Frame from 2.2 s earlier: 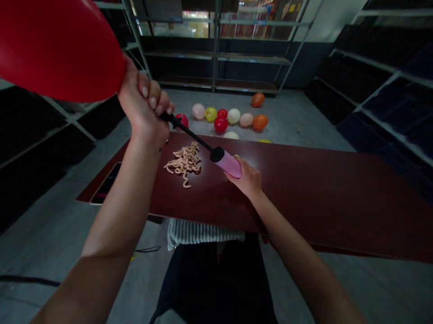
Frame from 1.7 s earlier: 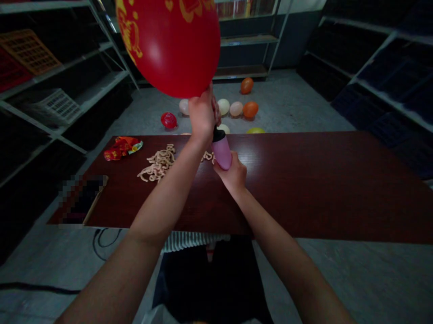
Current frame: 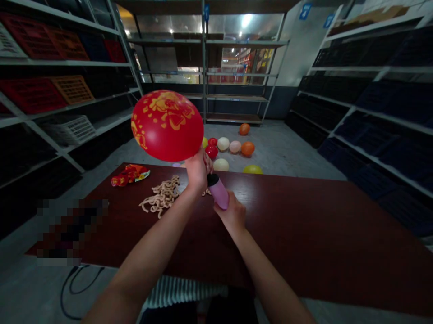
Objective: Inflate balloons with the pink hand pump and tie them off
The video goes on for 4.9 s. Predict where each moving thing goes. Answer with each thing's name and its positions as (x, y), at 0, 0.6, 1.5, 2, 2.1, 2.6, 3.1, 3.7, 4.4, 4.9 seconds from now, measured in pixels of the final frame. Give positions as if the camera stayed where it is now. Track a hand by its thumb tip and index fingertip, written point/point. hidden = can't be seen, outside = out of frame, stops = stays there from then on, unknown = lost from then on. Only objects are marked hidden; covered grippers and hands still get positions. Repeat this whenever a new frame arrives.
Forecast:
red balloon with gold print: (167, 125) (57, 171) (167, 118) (109, 165) (86, 173) outside (154, 132) (107, 171) (45, 134) (143, 122)
pink hand pump: (217, 189) (192, 204) (223, 189) (197, 201) (193, 205) (190, 202) (215, 189) (195, 200) (199, 196) (212, 190)
left hand: (205, 139)/(204, 163) (105, 151)/(128, 175) (199, 133)/(209, 157) (153, 156)/(161, 180) (136, 161)/(145, 184) (80, 136)/(98, 164) (185, 142)/(195, 158) (147, 163)/(152, 179) (116, 136)/(127, 155) (183, 141)/(193, 160)
right hand: (219, 202)/(224, 191) (210, 210)/(209, 199) (221, 202)/(228, 191) (208, 209)/(210, 197) (206, 212)/(208, 200) (207, 211)/(210, 197) (215, 201)/(222, 191) (206, 210)/(209, 197) (209, 208)/(214, 193) (212, 202)/(219, 191)

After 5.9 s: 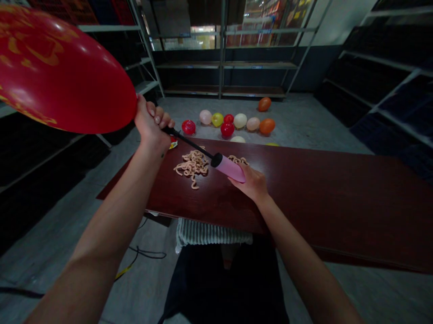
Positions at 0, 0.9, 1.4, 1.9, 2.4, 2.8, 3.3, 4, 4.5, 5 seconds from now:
red balloon with gold print: (62, 72) (174, 107) (101, 125) (111, 61) (179, 90) (152, 121) (67, 103) (197, 63) (142, 132) (50, 123)
pink hand pump: (223, 165) (232, 161) (219, 171) (233, 158) (235, 157) (224, 165) (218, 169) (245, 154) (223, 168) (217, 172)
left hand: (138, 94)/(149, 116) (205, 121)/(209, 135) (152, 128)/(157, 140) (174, 80)/(182, 102) (211, 112)/(215, 129) (189, 131)/(191, 142) (138, 117)/(143, 130) (233, 99)/(238, 118) (184, 135)/(187, 147) (129, 120)/(137, 138)
right hand: (230, 176)/(236, 164) (234, 173)/(240, 160) (228, 180)/(232, 168) (234, 173)/(241, 160) (235, 171)/(241, 158) (229, 176)/(234, 164) (228, 179)/(232, 167) (240, 166)/(249, 159) (229, 177)/(233, 167) (227, 181)/(232, 170)

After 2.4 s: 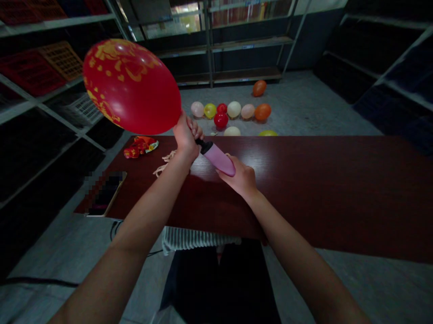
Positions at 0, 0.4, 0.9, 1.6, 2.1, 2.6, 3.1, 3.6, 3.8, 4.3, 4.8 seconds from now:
red balloon with gold print: (132, 86) (113, 126) outside (139, 48) (101, 141) outside (39, 47) (130, 80) (120, 121) (49, 137) (43, 91)
pink hand pump: (216, 156) (206, 165) (195, 172) (225, 152) (204, 169) (194, 176) (216, 158) (218, 159) (210, 165) (200, 173) (208, 165)
left hand: (180, 107)/(187, 126) (162, 131)/(165, 144) (92, 123)/(99, 139) (201, 90)/(208, 113) (156, 137)/(159, 151) (81, 128)/(92, 149) (146, 72)/(158, 106) (186, 107)/(188, 128) (174, 126)/(174, 144) (122, 131)/(124, 147) (126, 99)/(142, 123)
right hand: (219, 170)/(224, 155) (214, 176)/(218, 162) (210, 180)/(215, 166) (223, 165)/(233, 156) (213, 178)/(216, 165) (209, 183)/(214, 169) (220, 172)/(227, 157) (220, 172)/(225, 157) (215, 177)/(219, 163) (213, 181)/(216, 168) (218, 176)/(224, 162)

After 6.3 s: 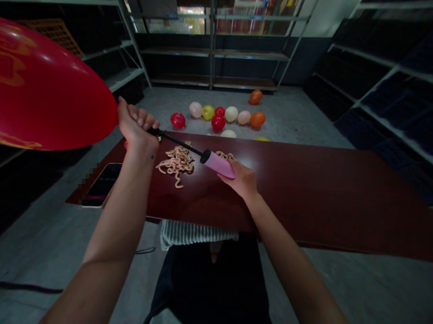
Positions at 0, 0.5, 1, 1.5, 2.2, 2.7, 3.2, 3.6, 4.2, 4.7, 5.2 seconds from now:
red balloon with gold print: (51, 88) (145, 88) (107, 135) outside (127, 112) (65, 146) (52, 149) (128, 136) (77, 117) (140, 137) (79, 141)
pink hand pump: (212, 161) (224, 155) (210, 161) (202, 167) (223, 162) (206, 171) (212, 169) (217, 167) (212, 165) (220, 164) (207, 169)
left hand: (119, 97)/(132, 119) (195, 110)/(199, 126) (163, 133)/(166, 146) (95, 129)/(103, 146) (186, 126)/(196, 142) (133, 140)/(140, 153) (129, 134)/(138, 148) (175, 134)/(184, 153) (146, 114)/(154, 134) (178, 128)/(191, 148) (135, 134)/(139, 144)
right hand: (219, 173)/(225, 161) (224, 166)/(231, 155) (221, 170)/(223, 157) (221, 173)/(219, 158) (227, 170)/(232, 158) (218, 177)/(223, 168) (224, 175)/(227, 165) (226, 175)/(228, 164) (220, 174)/(224, 165) (227, 172)/(229, 161) (218, 177)/(221, 167)

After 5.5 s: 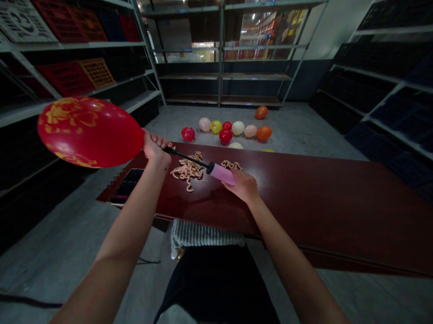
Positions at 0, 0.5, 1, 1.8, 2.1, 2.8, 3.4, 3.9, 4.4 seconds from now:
red balloon with gold print: (90, 131) (159, 125) (128, 147) (166, 94) (163, 114) (79, 86) (174, 111) (120, 132) (116, 58)
pink hand pump: (217, 171) (230, 166) (215, 175) (232, 164) (227, 167) (218, 168) (232, 164) (217, 172) (231, 164)
left hand: (139, 127)/(152, 142) (202, 129)/(210, 146) (168, 146)/(170, 156) (206, 117)/(211, 136) (201, 133)/(203, 147) (144, 106)/(154, 125) (213, 128)/(215, 140) (166, 135)/(169, 147) (182, 85)/(189, 113)
right hand: (225, 181)/(229, 171) (230, 175)/(238, 165) (223, 183)/(227, 173) (230, 175)/(238, 166) (228, 177)/(235, 165) (223, 181)/(229, 169) (232, 174)/(239, 167) (223, 181)/(228, 171) (230, 176)/(237, 168)

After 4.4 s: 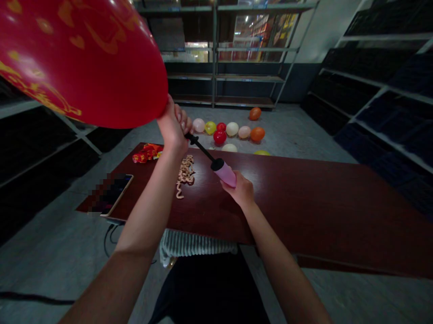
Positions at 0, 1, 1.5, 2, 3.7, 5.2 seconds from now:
red balloon with gold print: (85, 57) (75, 106) hidden hidden (147, 118) hidden
pink hand pump: (222, 170) (210, 175) (227, 165) (221, 168) (218, 170) (225, 167)
left hand: (166, 87)/(175, 118) (144, 121)/(151, 139) unknown
right hand: (222, 181)/(229, 172) (215, 186)/(220, 174) (224, 177)/(231, 173) (221, 179)/(230, 170) (222, 182)/(227, 169) (223, 179)/(231, 171)

